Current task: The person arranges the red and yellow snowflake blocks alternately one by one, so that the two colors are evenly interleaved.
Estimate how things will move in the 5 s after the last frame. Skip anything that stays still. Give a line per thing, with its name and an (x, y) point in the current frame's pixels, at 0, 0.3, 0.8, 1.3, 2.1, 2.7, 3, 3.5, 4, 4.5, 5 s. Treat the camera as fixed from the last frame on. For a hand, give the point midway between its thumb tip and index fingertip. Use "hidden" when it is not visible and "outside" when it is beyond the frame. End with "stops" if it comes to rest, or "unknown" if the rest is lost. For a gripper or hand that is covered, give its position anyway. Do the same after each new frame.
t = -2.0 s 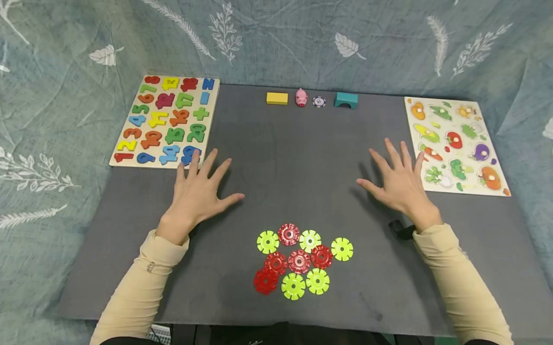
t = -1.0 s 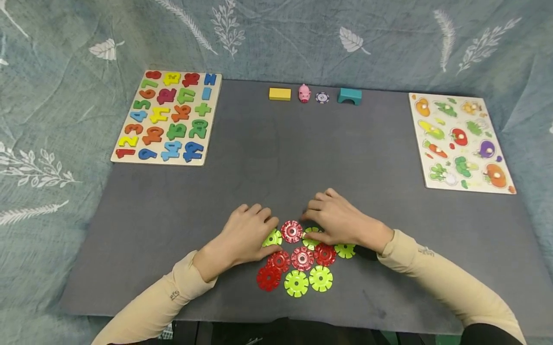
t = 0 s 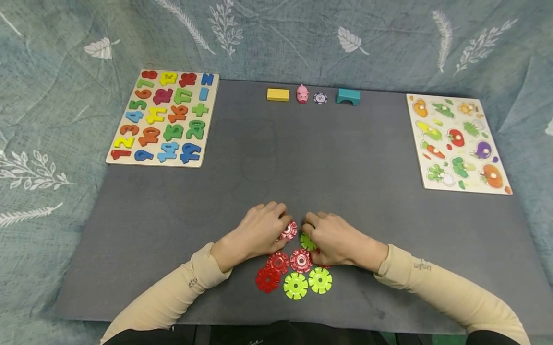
red snowflake block: (289, 230) (289, 231) (286, 228) (258, 193) (225, 171) (224, 172) (224, 173) (224, 172) (223, 173) (228, 170) hidden
yellow snowflake block: (309, 241) (308, 241) (310, 240) (309, 231) (315, 224) (289, 189) (264, 175) (245, 168) (242, 169) (242, 169) (247, 169)
left hand: (277, 227) (275, 229) (272, 224) (248, 193) (220, 173) (216, 173) (215, 174) (216, 174) (215, 174) (228, 170) (240, 170)
right hand: (299, 242) (301, 241) (299, 238) (295, 230) (301, 222) (275, 189) (251, 176) (235, 169) (230, 170) (239, 168) (267, 180)

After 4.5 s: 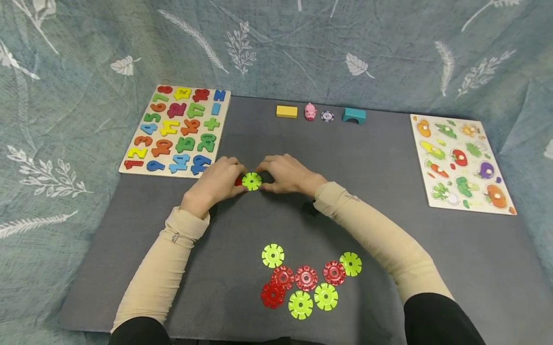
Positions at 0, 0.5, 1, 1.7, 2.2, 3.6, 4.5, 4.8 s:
red snowflake block: (334, 273) (334, 273) (334, 273) (335, 275) (332, 265) (272, 183) stops
left hand: (237, 182) (249, 182) stops
right hand: (248, 180) (276, 193) (305, 233) (320, 273) (318, 263) (259, 183) stops

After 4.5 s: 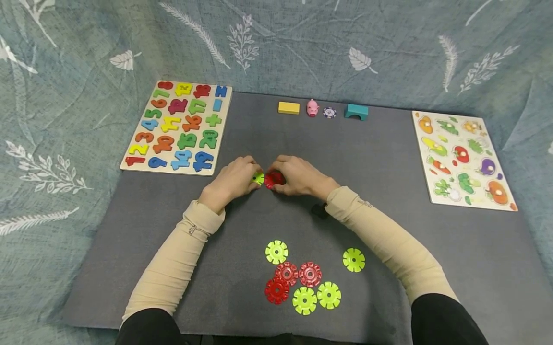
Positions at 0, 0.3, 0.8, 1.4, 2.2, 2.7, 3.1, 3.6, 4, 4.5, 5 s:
yellow snowflake block: (353, 260) (353, 260) (353, 260) (353, 260) (353, 260) (354, 260) (356, 260) (347, 234) (324, 205) (304, 187) (296, 183)
left hand: (251, 179) (251, 179) (268, 180) stops
right hand: (260, 179) (264, 178) (278, 183) (299, 192) (339, 252) (341, 257) (343, 256) (336, 233) (313, 208) (293, 189) (284, 183)

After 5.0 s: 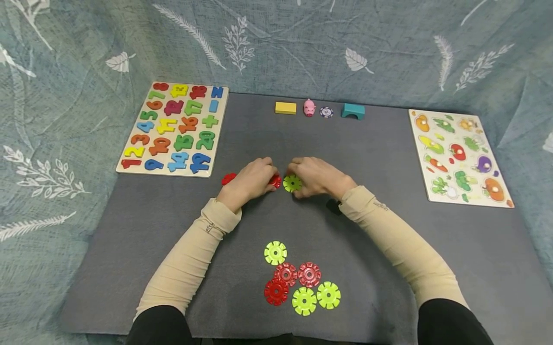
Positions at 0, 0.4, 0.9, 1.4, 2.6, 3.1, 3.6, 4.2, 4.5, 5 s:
red snowflake block: (309, 274) (309, 274) (309, 274) (309, 274) (309, 274) (308, 277) (306, 278) (320, 240) (323, 203) (313, 183)
left hand: (267, 183) (267, 183) (266, 182) (268, 182) (287, 184) stops
right hand: (281, 184) (279, 183) (278, 184) (278, 183) (303, 233) (298, 270) (296, 272) (310, 237) (310, 203) (300, 185)

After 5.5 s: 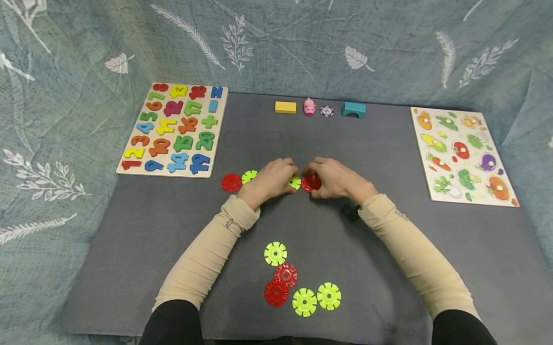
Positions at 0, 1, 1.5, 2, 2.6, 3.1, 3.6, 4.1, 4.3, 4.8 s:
yellow snowflake block: (329, 296) (329, 296) (329, 296) (329, 296) (327, 305) (335, 275) (339, 208) (331, 188) stops
left hand: (286, 184) (291, 183) (302, 186) stops
right hand: (296, 183) (306, 183) (312, 202) (309, 286) (314, 299) (323, 271) (322, 210) (316, 189) stops

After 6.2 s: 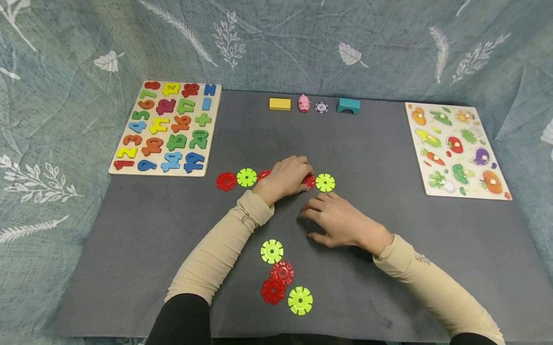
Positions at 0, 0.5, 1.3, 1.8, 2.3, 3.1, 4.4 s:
red snowflake block: (282, 273) (282, 273) (282, 277) (282, 280) (296, 261) (338, 224) (344, 180)
left hand: (298, 182) (300, 182) (299, 182) (299, 182) (299, 182) (318, 183) (316, 184)
right hand: (293, 225) (274, 266) (275, 276) (277, 273) (285, 257) (324, 222) (328, 181)

